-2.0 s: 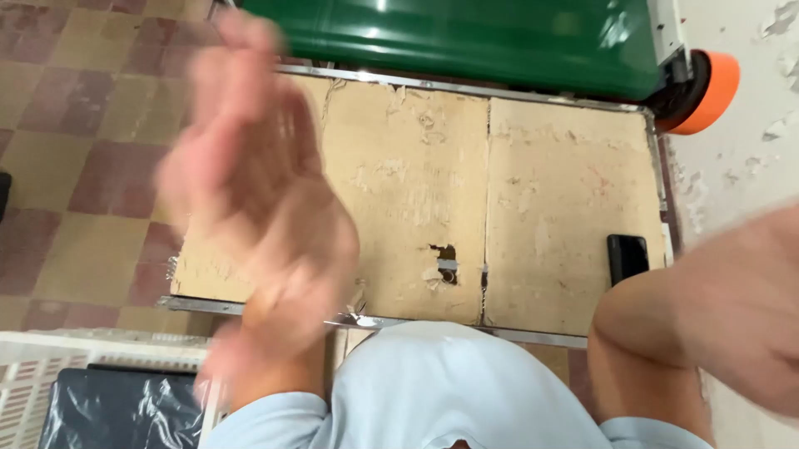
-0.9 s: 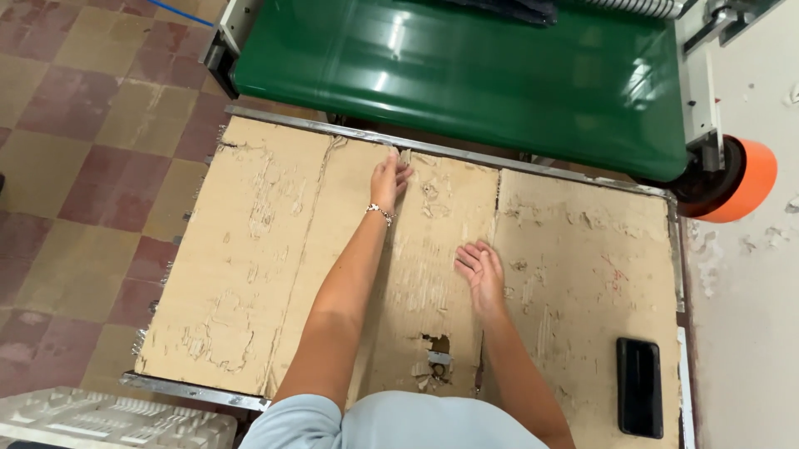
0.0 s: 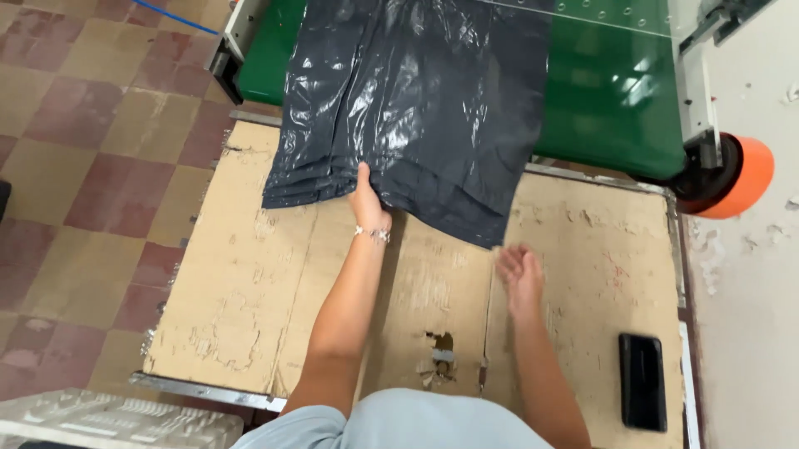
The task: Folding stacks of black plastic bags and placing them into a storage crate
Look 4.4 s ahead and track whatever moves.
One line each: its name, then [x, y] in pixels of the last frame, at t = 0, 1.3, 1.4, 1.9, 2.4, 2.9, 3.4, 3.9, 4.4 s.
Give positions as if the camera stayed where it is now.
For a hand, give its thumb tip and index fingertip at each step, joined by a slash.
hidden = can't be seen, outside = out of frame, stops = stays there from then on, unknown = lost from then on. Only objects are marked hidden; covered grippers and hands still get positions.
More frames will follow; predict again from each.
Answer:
stack of black plastic bags: [409, 110] [402, 130] [395, 138] [429, 233] [423, 307] [418, 316] [417, 323] [418, 299] [415, 295]
left hand: [367, 160]/[370, 174] [342, 217]/[339, 231] [333, 231]/[327, 242] [355, 374]/[361, 381] [342, 395]/[352, 399] [376, 331]/[393, 300] [364, 369]/[367, 372] [381, 371]/[384, 366] [379, 398]/[380, 396]
right hand: [528, 252]/[520, 245] [486, 159]/[492, 159] [485, 172]/[493, 172] [561, 276]/[564, 268] [556, 342]/[555, 336] [557, 362]/[554, 338] [574, 362]/[563, 344] [553, 346]/[566, 341] [570, 366]/[566, 345]

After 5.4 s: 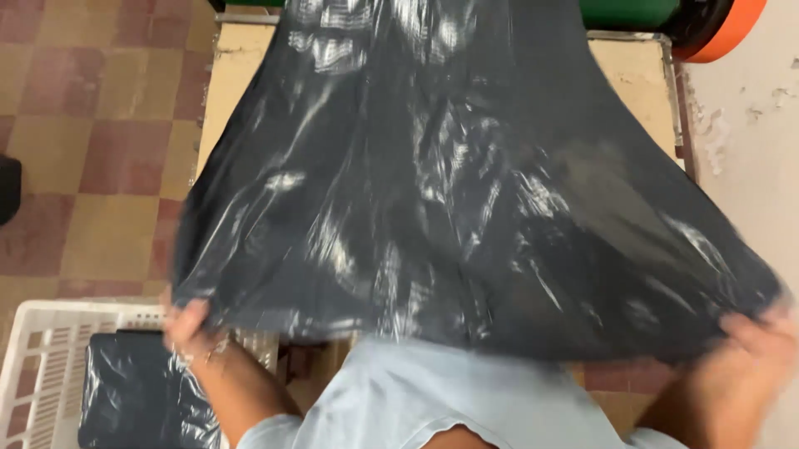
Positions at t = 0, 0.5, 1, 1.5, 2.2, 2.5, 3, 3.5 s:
stack of black plastic bags: [449, 175] [444, 107] [431, 85] [441, 103] [441, 124] [439, 119] stops
left hand: [228, 263]/[221, 253] [224, 33]/[245, 14] [304, 186]/[284, 190] [304, 181]/[289, 187] [372, 210]/[348, 177] [425, 177]/[415, 139] [396, 99]/[383, 64] [419, 72]/[416, 59]
right hand: [703, 294]/[718, 268] [699, 66]/[695, 63] [569, 184]/[586, 189] [592, 194]/[602, 196] [503, 213]/[521, 182] [434, 178]/[443, 141] [480, 91]/[492, 66] [556, 19]/[577, 25]

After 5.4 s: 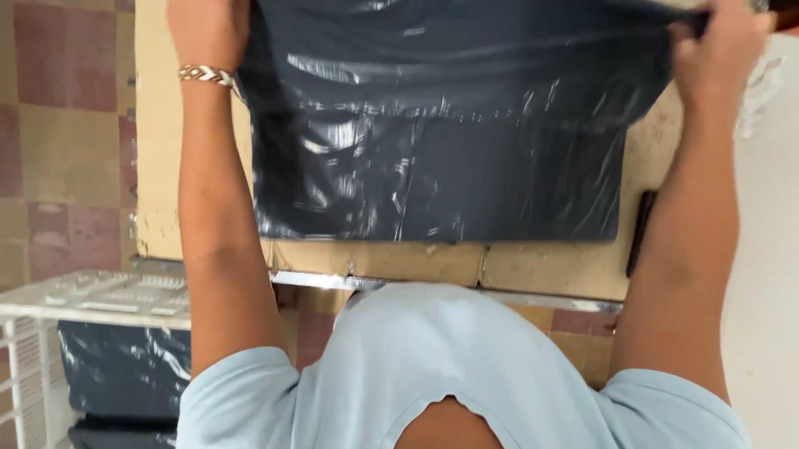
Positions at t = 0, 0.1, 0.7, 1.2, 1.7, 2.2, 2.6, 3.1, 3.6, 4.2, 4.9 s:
stack of black plastic bags: [443, 112] [445, 116] [435, 184] [438, 176] [444, 176] [448, 180] [465, 225] [523, 207] [515, 223] [540, 211] [537, 264]
right hand: [673, 34]/[694, 23] [693, 68]/[716, 65] [490, 223]/[509, 188] [541, 182]/[586, 155] [523, 145]/[558, 111] [408, 246]/[411, 207] [403, 280]/[403, 260] [478, 275]/[475, 264] [503, 290]/[546, 267] [516, 278]/[532, 266] [581, 244]/[587, 222]

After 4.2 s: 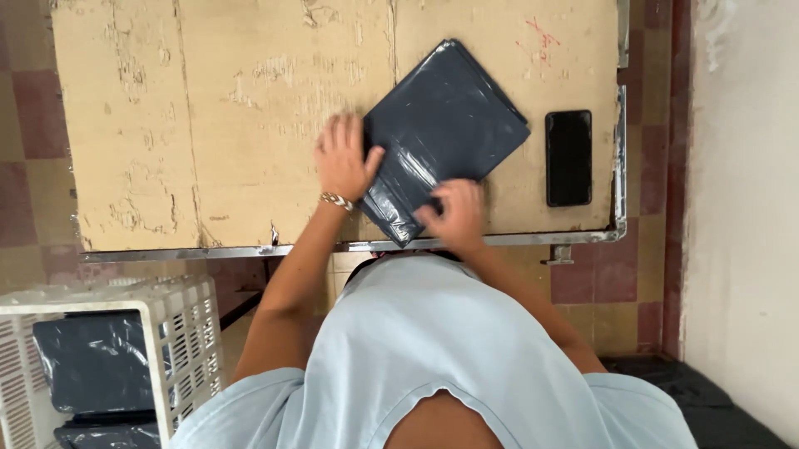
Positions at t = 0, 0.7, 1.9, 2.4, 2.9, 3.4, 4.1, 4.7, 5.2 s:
stack of black plastic bags: [437, 137] [410, 172] hidden outside outside outside hidden hidden hidden
left hand: [381, 149]/[357, 119] [398, 153]/[395, 135] unknown
right hand: [422, 205]/[437, 191] [476, 159]/[481, 138] [100, 363]/[84, 363] [115, 317]/[116, 311] [126, 307]/[128, 302] [201, 243]/[193, 238] [411, 134]/[427, 112] [407, 132]/[426, 106] [403, 131]/[420, 111]

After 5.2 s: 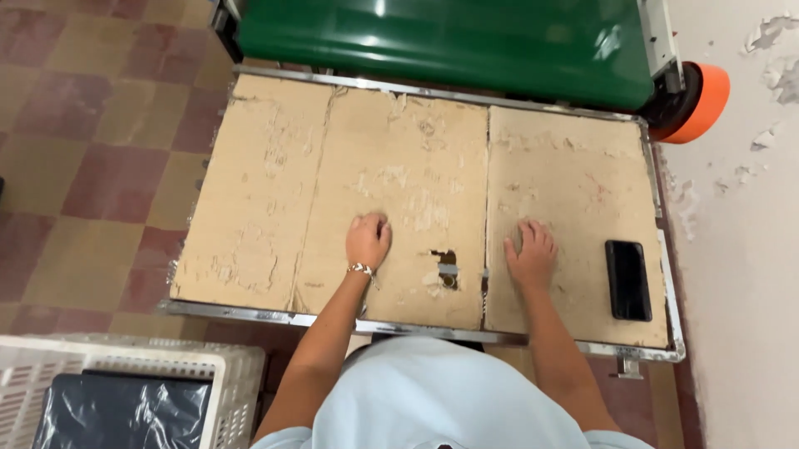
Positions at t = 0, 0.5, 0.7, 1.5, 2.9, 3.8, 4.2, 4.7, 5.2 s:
left hand: [386, 225]/[384, 223] [387, 238]/[386, 236] stops

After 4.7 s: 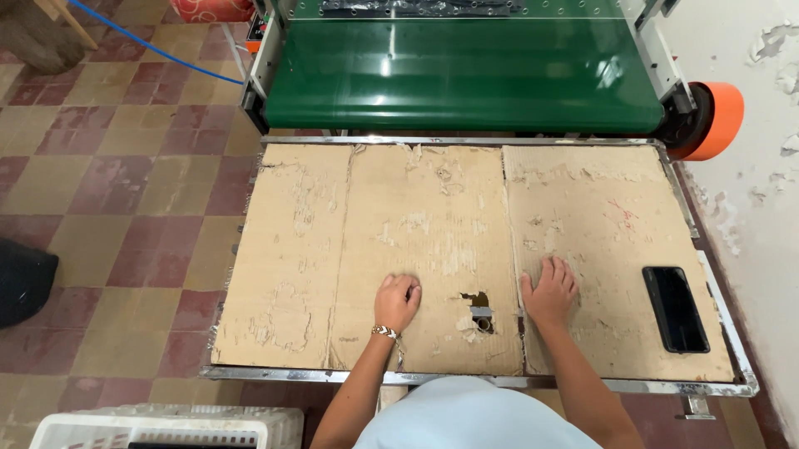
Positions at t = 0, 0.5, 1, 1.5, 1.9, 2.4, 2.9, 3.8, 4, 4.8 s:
stack of black plastic bags: [422, 6] [422, 6] [422, 6] [422, 6] [422, 6] [450, 81] [433, 179] [452, 290] [452, 301] [491, 353]
left hand: [419, 288]/[416, 288] [419, 287]/[417, 287] [429, 215]/[426, 217] [423, 163]/[422, 168] [399, 125]/[407, 137] [375, 166]/[380, 180] [367, 238]/[368, 246] [427, 362]/[432, 321] [416, 334]/[425, 336] [428, 421]/[429, 418]
right hand: [526, 276]/[545, 261] [526, 276]/[546, 261] [527, 278]/[546, 262] [527, 278]/[546, 260] [526, 277]/[545, 259] [552, 220]/[555, 216] [511, 207]/[517, 203] [595, 312]/[595, 295] [605, 321]/[607, 311] [596, 370]/[605, 372]

